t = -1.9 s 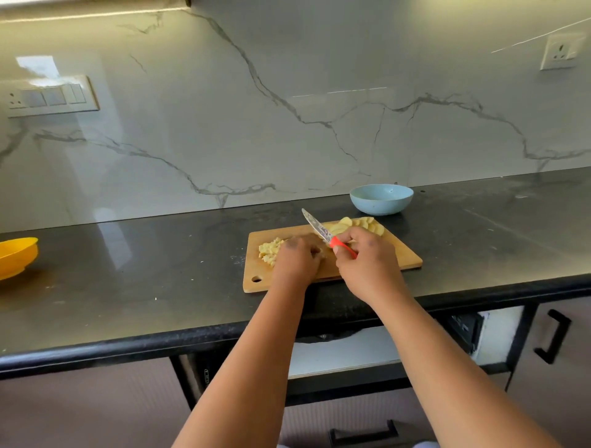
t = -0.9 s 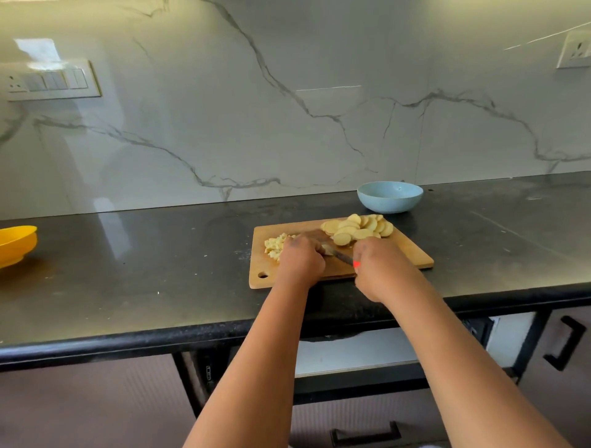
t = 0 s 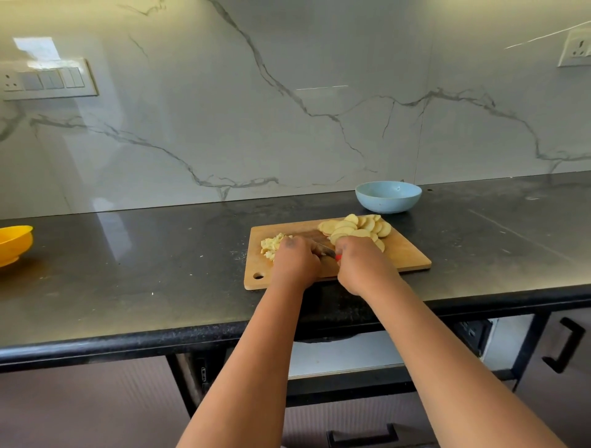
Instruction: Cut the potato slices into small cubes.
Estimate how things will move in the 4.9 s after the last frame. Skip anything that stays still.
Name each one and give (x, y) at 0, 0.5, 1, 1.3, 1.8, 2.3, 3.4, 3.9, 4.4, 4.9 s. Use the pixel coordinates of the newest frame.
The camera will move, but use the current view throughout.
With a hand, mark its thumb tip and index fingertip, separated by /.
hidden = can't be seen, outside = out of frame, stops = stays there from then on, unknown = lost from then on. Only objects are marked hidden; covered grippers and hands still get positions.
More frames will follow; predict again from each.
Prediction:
red-handled knife: (333, 255) (362, 230) (351, 221) (351, 221) (347, 224) (351, 238) (341, 264) (354, 254) (358, 267) (338, 215)
left hand: (306, 254)/(320, 257) (320, 250)/(318, 251) (337, 243)/(327, 243) (326, 249)/(330, 248) (326, 248)/(318, 245) (324, 246)/(319, 240) (316, 250)/(310, 238) (312, 251)/(305, 235) (309, 248)/(304, 235) (303, 237)/(305, 235)
right hand: (347, 275)/(336, 254) (369, 234)/(368, 233) (355, 226)/(354, 224) (355, 227)/(355, 223) (351, 230)/(350, 228) (356, 240)/(354, 241) (355, 275)/(346, 269) (360, 253)/(358, 255) (367, 266)/(368, 264) (342, 218)/(342, 219)

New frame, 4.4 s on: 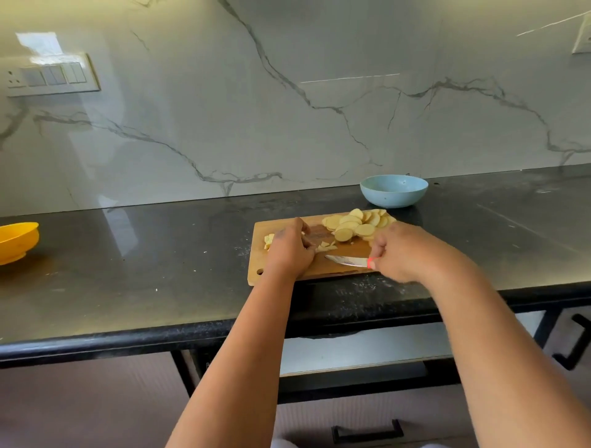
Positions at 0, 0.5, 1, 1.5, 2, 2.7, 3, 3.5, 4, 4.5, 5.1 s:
red-handled knife: (363, 262) (343, 210) (352, 214) (363, 203) (366, 205) (362, 206) (358, 214) (362, 215) (365, 216) (344, 243) (350, 257)
potato slice: (324, 247) (324, 247) (331, 241) (298, 236) hidden hidden hidden hidden hidden hidden hidden
potato slice: hidden hidden hidden hidden (321, 229) (331, 241) (334, 243) (343, 239) (326, 244) stops
left hand: (313, 244)/(308, 231) (307, 232)/(309, 230) (332, 236)/(331, 233) (287, 222)/(301, 225) (314, 221)/(317, 222) (333, 235)/(331, 234) (335, 242)/(332, 233) (345, 236)/(338, 229) (330, 231)/(325, 230) (326, 242)/(326, 230) (313, 238)/(327, 239)
right hand: (372, 262)/(373, 259) (347, 213)/(347, 214) (357, 217)/(359, 215) (370, 209)/(370, 209) (372, 209)/(373, 209) (368, 212)/(369, 209) (363, 220)/(363, 211) (367, 222)/(369, 214) (369, 222)/(371, 214) (349, 254)/(345, 247) (363, 267)/(355, 262)

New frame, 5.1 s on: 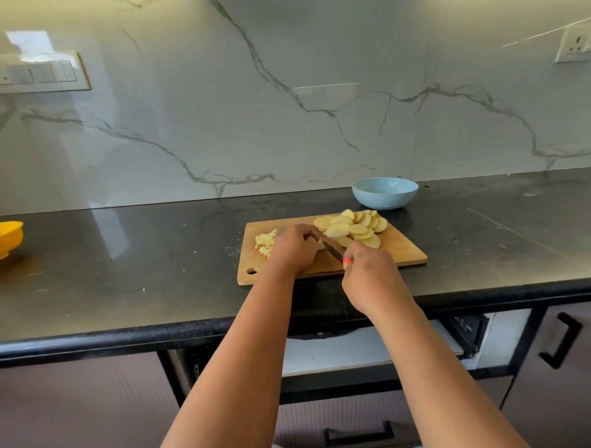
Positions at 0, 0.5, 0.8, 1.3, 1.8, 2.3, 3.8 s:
red-handled knife: (340, 256) (329, 246) (349, 259) (333, 257) (358, 269) (363, 209) (356, 222)
left hand: (304, 237)/(318, 239) (304, 239)/(305, 229) (303, 236)/(305, 222) (300, 240)/(301, 225) (305, 238)/(302, 224) (318, 238)/(307, 237) (331, 244)/(322, 238)
right hand: (353, 265)/(345, 261) (340, 273)/(340, 253) (360, 266)/(357, 257) (345, 272)/(340, 263) (365, 278)/(365, 275) (368, 216)/(368, 214) (362, 226)/(361, 220)

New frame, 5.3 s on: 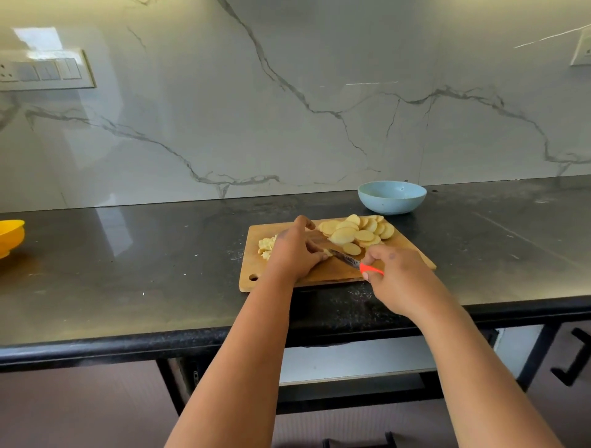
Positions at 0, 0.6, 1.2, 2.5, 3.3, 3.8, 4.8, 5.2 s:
red-handled knife: (356, 264) (366, 265) (376, 275) (347, 236) (377, 224) (396, 216) (388, 219) (382, 231)
potato slice: hidden hidden hidden hidden hidden (367, 225) (305, 250) (305, 250)
left hand: (328, 253)/(316, 226) (325, 253)/(314, 227) (310, 244)/(313, 228) (302, 210)/(299, 217) (300, 234)/(297, 221) (368, 229)/(355, 215) (293, 226)/(288, 246) (270, 230)/(270, 242)
right hand: (365, 269)/(361, 265) (375, 266)/(373, 268) (384, 276)/(383, 279) (357, 238)/(351, 239) (390, 228)/(381, 230) (408, 227)/(402, 222) (406, 239)/(407, 234) (399, 246)/(403, 241)

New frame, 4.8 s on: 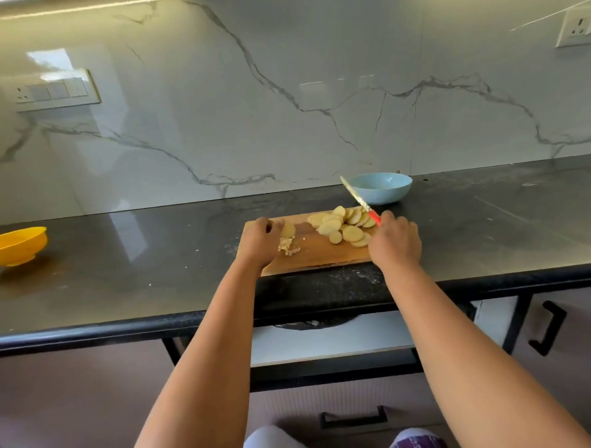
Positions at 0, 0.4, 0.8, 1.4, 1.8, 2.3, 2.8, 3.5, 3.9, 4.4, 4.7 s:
red-handled knife: (368, 208) (362, 219) (383, 226) (353, 208) (330, 222) (344, 249) (345, 255) (348, 261) (342, 261) (338, 258) (325, 248)
potato slice: (287, 230) (287, 230) (287, 230) (313, 242) (312, 245) stops
left hand: (279, 219)/(276, 237) (258, 223)/(259, 235) (270, 226)/(270, 241) (304, 226)/(306, 232) (324, 244)/(313, 236) (302, 246)/(319, 246) (302, 245)/(318, 240) (299, 246)/(319, 243) (300, 245)/(314, 244) stops
right hand: (384, 226)/(386, 221) (378, 232)/(383, 228) (401, 243)/(405, 240) (346, 219)/(345, 216) (336, 225)/(341, 239) (357, 261)/(353, 250) (358, 265)/(354, 253) (357, 273)/(358, 263) (348, 263)/(348, 265) (348, 274)/(346, 261) (339, 266)/(334, 253)

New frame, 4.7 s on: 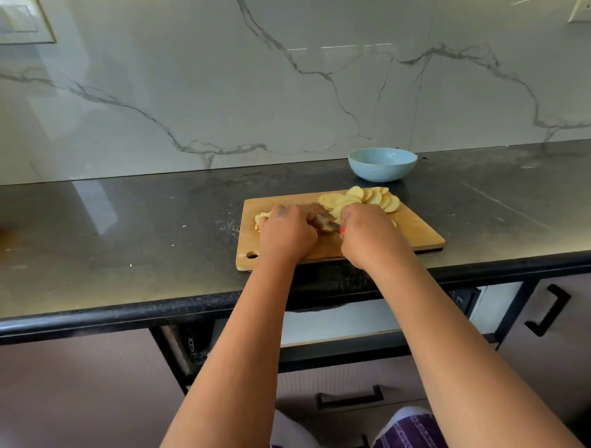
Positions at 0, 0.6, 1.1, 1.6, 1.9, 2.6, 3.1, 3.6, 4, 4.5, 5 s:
red-handled knife: (336, 227) (356, 238) (332, 229) (376, 215) (360, 192) stops
potato slice: (326, 226) (327, 229) (321, 228) (336, 234) (334, 233) (333, 223) (337, 222) (332, 225) (335, 227) (331, 228) (340, 229)
left hand: (304, 225)/(320, 224) (300, 222)/(319, 221) (302, 224)/(316, 226) (308, 223)/(318, 225) (357, 241)/(327, 214) (349, 226)/(334, 215) (342, 223)/(332, 223) (346, 226)/(328, 214) (333, 223)/(329, 207) (319, 231)/(321, 217) (331, 224)/(337, 218)
right hand: (352, 248)/(346, 233) (364, 241)/(365, 244) (350, 250)/(345, 234) (379, 217)/(385, 220) (362, 195)/(364, 201) (362, 199)/(365, 198) stops

